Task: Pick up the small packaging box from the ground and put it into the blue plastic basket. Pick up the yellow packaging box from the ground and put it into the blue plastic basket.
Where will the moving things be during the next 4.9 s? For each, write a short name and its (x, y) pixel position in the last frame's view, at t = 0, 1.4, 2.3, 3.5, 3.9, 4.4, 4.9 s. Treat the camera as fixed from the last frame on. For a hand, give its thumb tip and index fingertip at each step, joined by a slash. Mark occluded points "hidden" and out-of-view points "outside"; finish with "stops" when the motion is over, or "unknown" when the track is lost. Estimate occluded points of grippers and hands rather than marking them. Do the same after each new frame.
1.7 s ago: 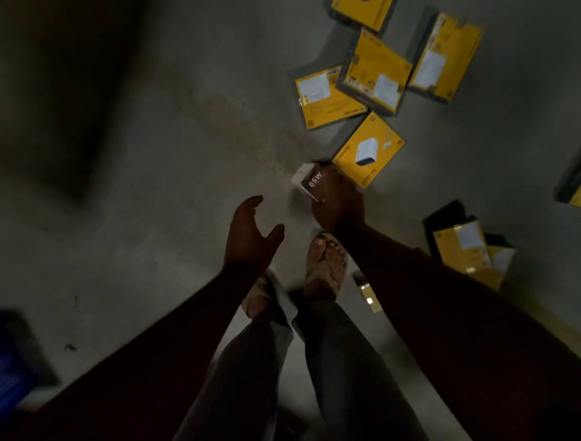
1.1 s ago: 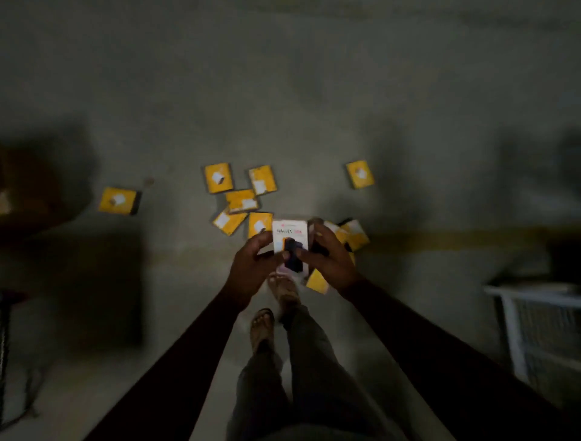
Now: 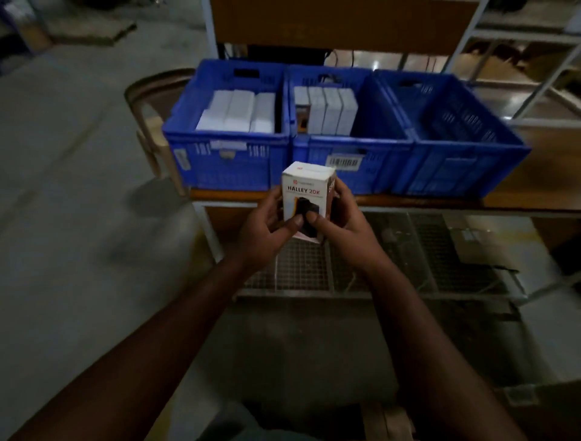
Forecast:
small white charger box: (307, 201) (319, 112) (306, 126) (302, 119) stops
left hand: (299, 219)/(292, 185) (300, 107)/(306, 91) (300, 117)/(297, 105) (285, 92)/(288, 83) (216, 164)/(212, 151) outside outside
right hand: (313, 218)/(328, 175) (316, 122)/(323, 100) (299, 134)/(310, 128) (307, 81)/(307, 80) (230, 141)/(229, 139) (134, 417)/(130, 418) outside

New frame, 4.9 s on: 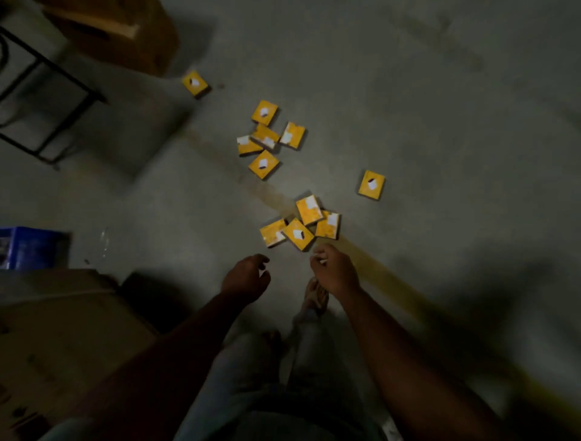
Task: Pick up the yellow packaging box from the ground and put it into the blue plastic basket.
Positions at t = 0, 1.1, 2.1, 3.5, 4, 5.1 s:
yellow packaging box: (274, 233) (278, 235) (312, 238) hidden hidden hidden
yellow packaging box: (299, 234) (296, 234) (333, 235) hidden hidden hidden
left hand: (269, 273)/(268, 261) (284, 237)/(269, 228) (313, 242)/(313, 235) unknown
right hand: (311, 259)/(312, 255) (294, 237)/(307, 235) (323, 242)/(336, 235) unknown

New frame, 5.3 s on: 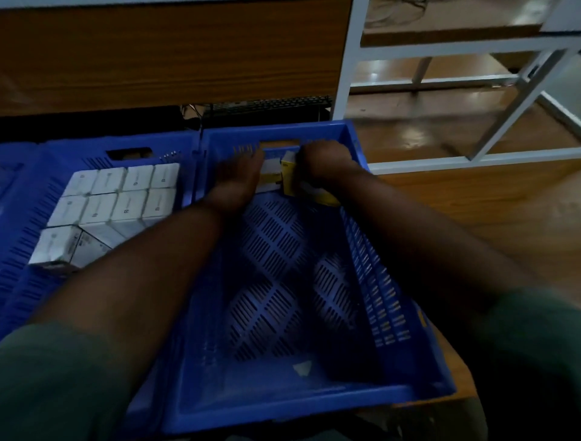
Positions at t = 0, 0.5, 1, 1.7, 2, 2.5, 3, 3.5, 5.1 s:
yellow packaging box: (267, 176) (268, 173) (272, 175) (272, 176) (273, 177) (274, 178) (247, 186) (247, 186) hidden
left hand: (259, 169)/(258, 159) (258, 159)/(255, 158) (260, 162)/(263, 157) (260, 171)/(264, 165) (261, 181)/(263, 166) (273, 201)/(267, 152) (239, 193)/(231, 175) outside outside
right hand: (309, 174)/(315, 173) (305, 174)/(305, 159) (306, 168)/(306, 161) (299, 193)/(303, 159) (290, 196)/(298, 157) (296, 201)/(298, 153) (255, 195)/(253, 185) outside outside

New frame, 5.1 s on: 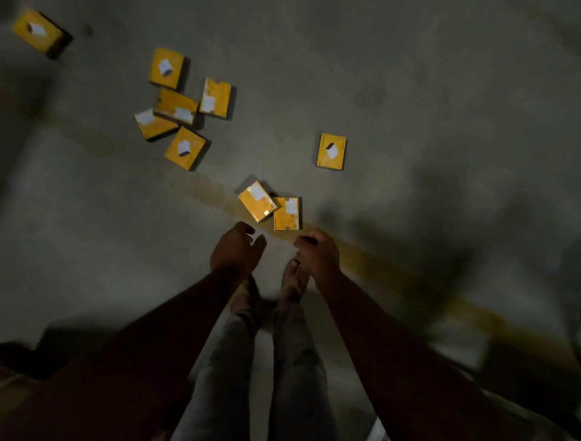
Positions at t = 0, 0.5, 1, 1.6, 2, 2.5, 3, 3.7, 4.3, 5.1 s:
yellow packaging box: (258, 201) (259, 197) (257, 200) (258, 209) (274, 217) (377, 281) hidden hidden hidden hidden
yellow packaging box: (287, 214) (287, 209) (284, 215) (281, 214) (301, 231) (427, 322) hidden hidden hidden hidden
left hand: (264, 236)/(253, 233) (270, 194)/(249, 214) (271, 200)/(254, 208) (260, 219)/(252, 213) (274, 226)/(264, 216) (355, 295)/(370, 261) unknown
right hand: (293, 242)/(295, 243) (281, 217)/(305, 216) (283, 220)/(291, 221) (269, 214)/(295, 221) (295, 235)/(305, 237) (427, 356)/(453, 324) unknown

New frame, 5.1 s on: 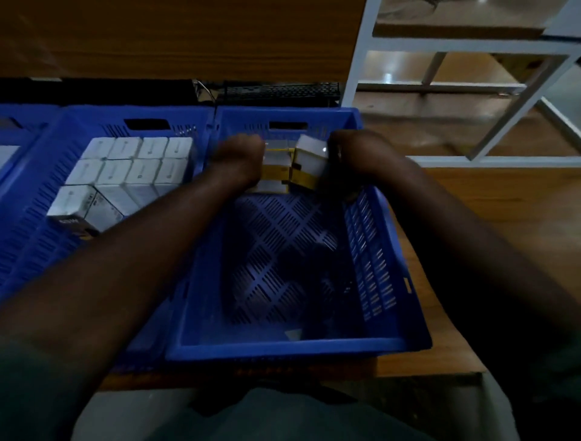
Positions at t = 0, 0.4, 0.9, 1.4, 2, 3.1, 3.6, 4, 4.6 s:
yellow packaging box: (271, 172) (270, 166) (275, 163) (277, 166) (280, 163) hidden (240, 202) hidden hidden
yellow packaging box: (314, 166) (311, 174) (305, 171) (299, 175) (299, 175) (322, 169) (322, 169) hidden hidden
left hand: (254, 169)/(254, 152) (253, 161)/(256, 152) (270, 138)/(263, 129) (267, 167)/(272, 139) (271, 164)/(273, 141) (279, 158)/(271, 135) (131, 218)/(122, 201) outside outside
right hand: (331, 165)/(332, 153) (319, 169)/(319, 161) (318, 149)/(316, 138) (307, 177)/(308, 147) (301, 178)/(305, 148) (288, 158)/(287, 136) (144, 201)/(122, 195) outside outside

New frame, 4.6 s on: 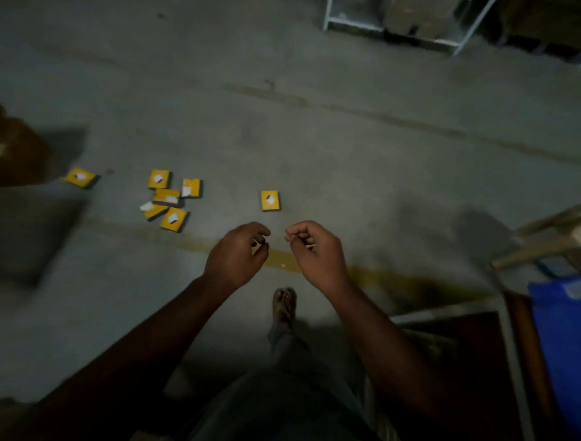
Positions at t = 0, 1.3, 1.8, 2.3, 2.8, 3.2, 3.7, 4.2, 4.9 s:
yellow packaging box: (270, 200) (270, 200) (270, 197) (225, 187) (222, 189) (232, 194) (246, 191) (269, 163) (350, 347)
yellow packaging box: (192, 187) (192, 187) (192, 187) (192, 185) (199, 193) (218, 195) (230, 188) (255, 152) (355, 290)
left hand: (264, 246)/(268, 235) (229, 173)/(228, 171) (247, 199)/(245, 198) (202, 188)/(191, 187) (204, 190)/(189, 194) (218, 191)/(215, 196) (230, 187)/(224, 189) (246, 152)/(250, 147) (340, 277)/(371, 280)
right hand: (294, 238)/(288, 235) (244, 172)/(248, 175) (260, 200)/(277, 197) (215, 186)/(236, 185) (218, 187)/(226, 191) (230, 190)/(233, 196) (245, 187)/(253, 193) (265, 164)/(278, 161) (333, 353)/(366, 360)

